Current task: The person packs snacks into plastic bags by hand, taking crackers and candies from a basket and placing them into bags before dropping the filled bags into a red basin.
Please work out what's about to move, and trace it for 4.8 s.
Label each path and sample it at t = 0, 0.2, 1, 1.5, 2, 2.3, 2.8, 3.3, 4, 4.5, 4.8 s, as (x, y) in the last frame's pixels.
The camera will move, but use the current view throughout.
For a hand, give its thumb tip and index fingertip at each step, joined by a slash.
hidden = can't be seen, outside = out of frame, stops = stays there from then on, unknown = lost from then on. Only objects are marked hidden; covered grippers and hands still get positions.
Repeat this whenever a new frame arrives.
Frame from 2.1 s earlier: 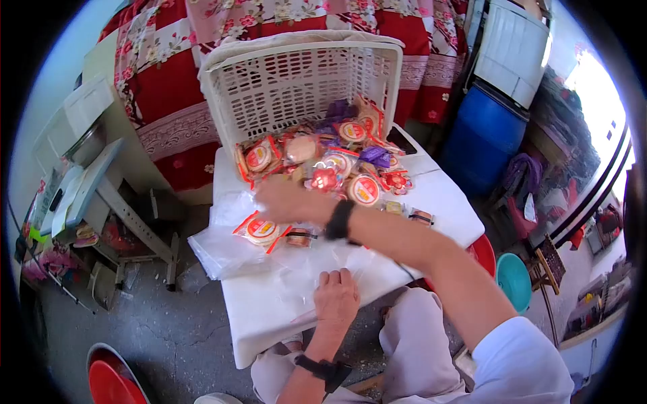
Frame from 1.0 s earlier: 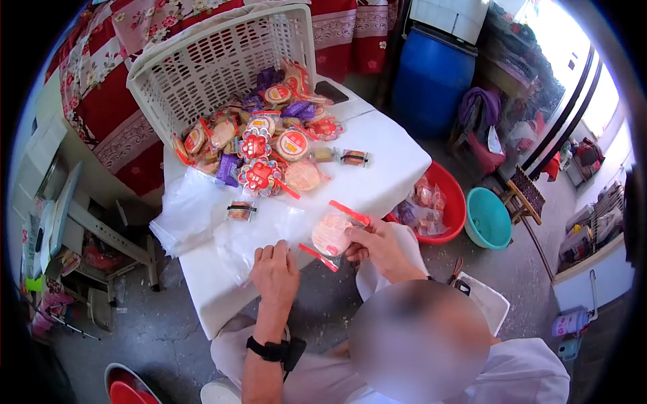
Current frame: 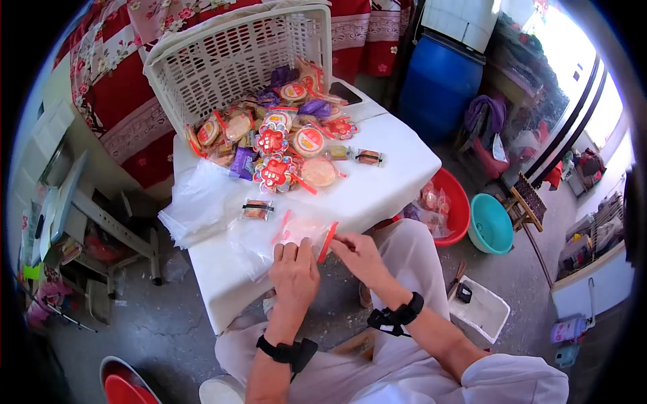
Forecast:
round rice cracker packet: (304, 234) (292, 230) (264, 218) (264, 218) (264, 218) (264, 218) (264, 218) (259, 213) (249, 218) (261, 218) (281, 221)
round rice cracker packet: (318, 173) (318, 173) (318, 173) (318, 173) (317, 176) (328, 184) (337, 246) (289, 224) (281, 227) (287, 226) (308, 231)
clear plastic bag: (275, 237) (273, 238) (263, 240) (263, 235) (264, 229) (264, 226) (268, 232) (270, 231) (265, 233) (273, 236) (292, 238)
small brown snack with black-striped wrapper: (257, 209) (257, 209) (250, 208) (227, 176) (225, 186) stops
left hand: (309, 251)/(307, 238) (307, 252)/(306, 236) (301, 257)/(296, 238) (298, 259)/(292, 244) (297, 255)/(290, 241) (300, 248)/(295, 236) (303, 241)/(300, 235) (311, 246)/(306, 234) (295, 252)/(300, 234) (306, 251)/(309, 241) (329, 257)/(330, 249)
right hand: (332, 236)/(331, 243) (330, 233)/(319, 234) (254, 210)/(265, 194) (224, 180)/(231, 164) (311, 184)/(329, 157) (333, 176)/(344, 175) (356, 229)/(358, 239) (319, 220)/(313, 226) (333, 225)/(325, 220) (315, 220)/(312, 238) (335, 231)/(328, 241)

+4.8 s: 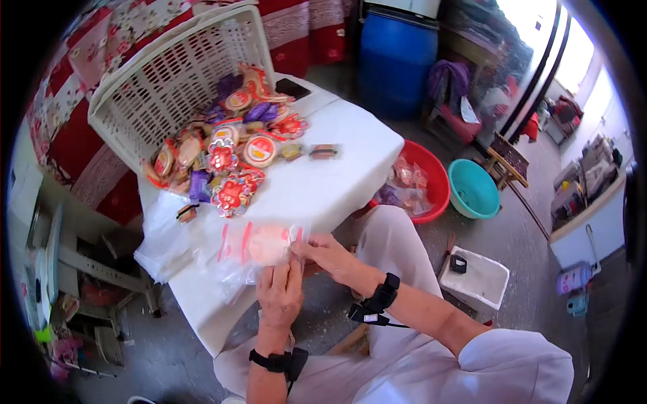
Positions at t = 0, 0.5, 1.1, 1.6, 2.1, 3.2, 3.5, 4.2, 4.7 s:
round rice cracker packet: (236, 243) (430, 164) hidden hidden hidden hidden hidden hidden hidden
round rice cracker packet: (270, 244) (448, 179) (408, 189) hidden hidden hidden hidden hidden hidden
clear plastic bag: (257, 254) (438, 183) (408, 192) hidden hidden hidden hidden hidden hidden
clear plastic bag: hidden (235, 250) (235, 253) (229, 256) (260, 247) (229, 251) (234, 239) (234, 233) (240, 238)
red flower-shaped candy pack: (231, 194) (231, 194) (231, 194) (231, 194) (231, 194) (231, 194) (231, 194) (240, 165) (292, 239)
left hand: (294, 268)/(294, 259) (251, 264)/(242, 254) (247, 276)/(231, 263) (234, 272)/(233, 270) (282, 267)/(262, 253) (270, 265)/(267, 257) (252, 258)/(242, 242) (260, 251)/(258, 244) (258, 247)/(255, 240)
right hand: (295, 239)/(291, 250) (467, 190)/(459, 186) (432, 202)/(429, 205) (348, 204)/(340, 206) (274, 242)/(279, 251) (246, 231)/(228, 219) (267, 215)/(258, 207) (249, 166)/(260, 165) (308, 236)/(314, 241)

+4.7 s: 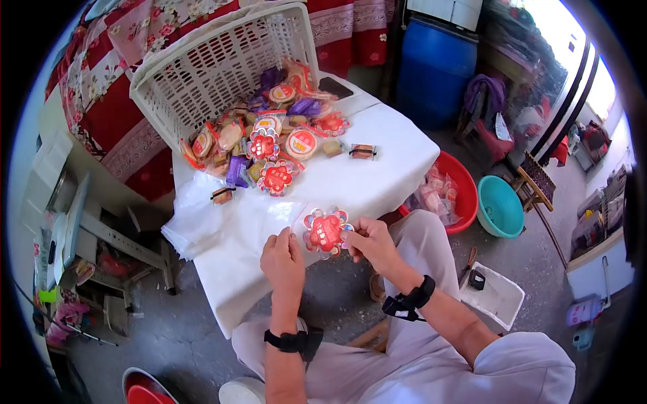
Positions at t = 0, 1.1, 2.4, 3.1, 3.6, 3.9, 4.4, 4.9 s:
clear plastic bag: (275, 224) (264, 257) (275, 225) stops
red flower-shaped candy pack: (327, 231) (303, 253) (260, 223) stops
red flower-shaped candy pack: (276, 177) (276, 177) (276, 177) (288, 180) (332, 248) (322, 231) (282, 229) (279, 229)
left hand: (292, 235)/(289, 228) (284, 244)/(282, 225) (301, 245)/(298, 231) (302, 247)/(298, 234) (299, 241)/(296, 232) (304, 243)/(303, 229) (302, 242)/(301, 229) (306, 256)/(299, 237)
right hand: (342, 230)/(347, 236) (315, 242)/(315, 247) (318, 193)/(321, 203) (292, 177)/(302, 167) (350, 232)/(351, 238) (335, 222)/(336, 229) (305, 225)/(301, 231) (311, 222)/(301, 219)

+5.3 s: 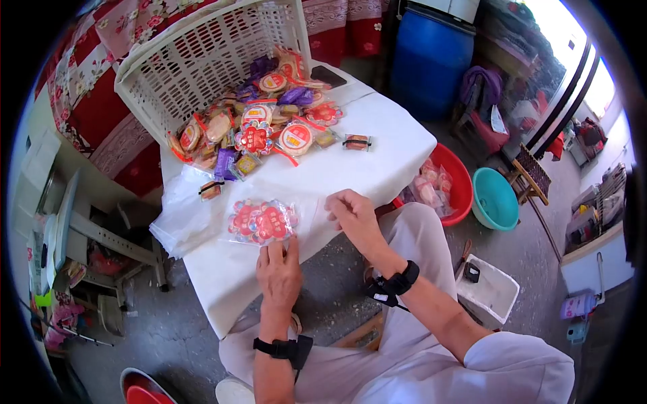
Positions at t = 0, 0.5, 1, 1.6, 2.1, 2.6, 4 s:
small brown snack with black-striped wrapper: (210, 190) (210, 190) (210, 190) (210, 190) (210, 190) (210, 190) (281, 170)
clear plastic bag: (271, 222) (307, 247) (462, 189) (435, 188) hidden hidden hidden
red flower-shaped candy pack: (246, 220) (284, 245) (447, 181) hidden hidden hidden hidden
red flower-shaped candy pack: (273, 222) (322, 244) (476, 185) hidden hidden hidden hidden
left hand: (290, 253)/(292, 234) (350, 272)/(352, 260) (350, 269)/(330, 243) (343, 251)/(327, 232) (300, 242)/(292, 231) (255, 236)/(252, 231) (191, 225)/(189, 225)
right hand: (332, 197)/(327, 202) (336, 234)/(323, 233) (492, 189)/(476, 177) (450, 229)/(442, 235) (406, 167)/(397, 171) (241, 208)/(244, 211) (257, 198)/(258, 190)

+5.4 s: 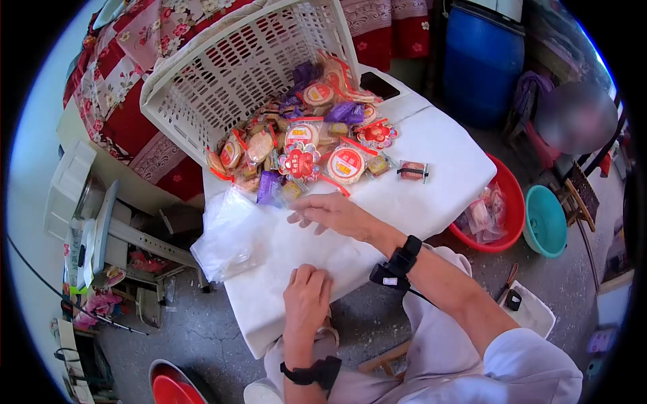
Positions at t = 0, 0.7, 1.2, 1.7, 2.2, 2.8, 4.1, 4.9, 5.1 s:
small brown snack with black-striped wrapper: (306, 207) (327, 206) stops
clear plastic bag: (293, 252) (296, 252) (296, 253) (300, 252) (301, 255) (300, 254) (305, 259) (299, 258) (297, 253)
round rice cracker packet: (346, 165) (346, 165) (346, 165) (346, 165) (350, 167) (359, 177) (338, 255) (289, 253) (284, 249)
left hand: (328, 281)/(325, 272) (311, 260)/(310, 260) (318, 272)/(314, 264) (323, 271)/(318, 271) (322, 270)/(319, 271) (325, 267)/(318, 270) (331, 262)/(328, 250) (344, 274)/(341, 257) (335, 273)/(331, 256)
right hand: (305, 212)/(291, 205) (322, 251)/(321, 252) (329, 263)/(330, 252) (348, 189)/(345, 157) (363, 160)/(374, 135) (371, 177)/(387, 174) (350, 254)/(356, 258) (335, 258)/(317, 254) (338, 256)/(326, 252)

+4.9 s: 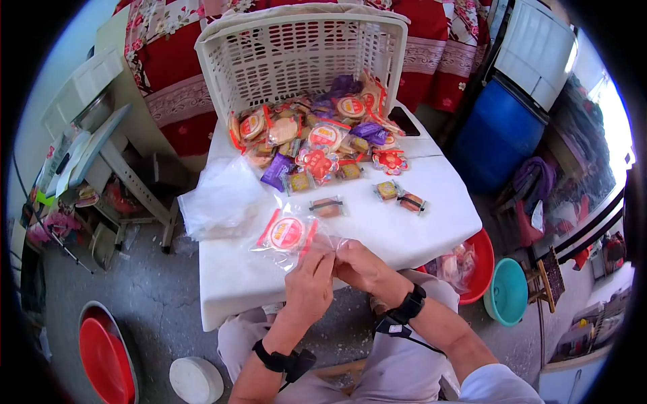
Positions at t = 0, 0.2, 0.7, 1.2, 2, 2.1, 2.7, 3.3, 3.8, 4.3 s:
round rice cracker packet: (286, 232) (283, 227) (283, 225) (279, 221) (279, 221) (279, 221) (279, 221) (279, 221) (266, 240) (263, 238)
round rice cracker packet: (325, 136) (325, 136) (325, 136) (325, 136) (360, 137) (357, 187) (347, 241) (327, 240) (302, 239) (289, 245)
left hand: (330, 269)/(334, 252) (321, 267)/(324, 248) (325, 267)/(329, 252) (319, 263)/(320, 247) (322, 261)/(321, 254) (318, 260)/(318, 253) (318, 253)/(319, 244) (321, 259)/(324, 246) (330, 267)/(333, 251) (332, 275)/(328, 253)
right hand: (327, 252)/(310, 243) (329, 252)/(319, 244) (321, 228)/(297, 233) (353, 207)/(357, 221) (380, 147)/(383, 153) (385, 190)/(386, 195) (371, 237)/(375, 246) (351, 244)/(351, 252) (330, 253)/(332, 262) (339, 234)/(337, 231)

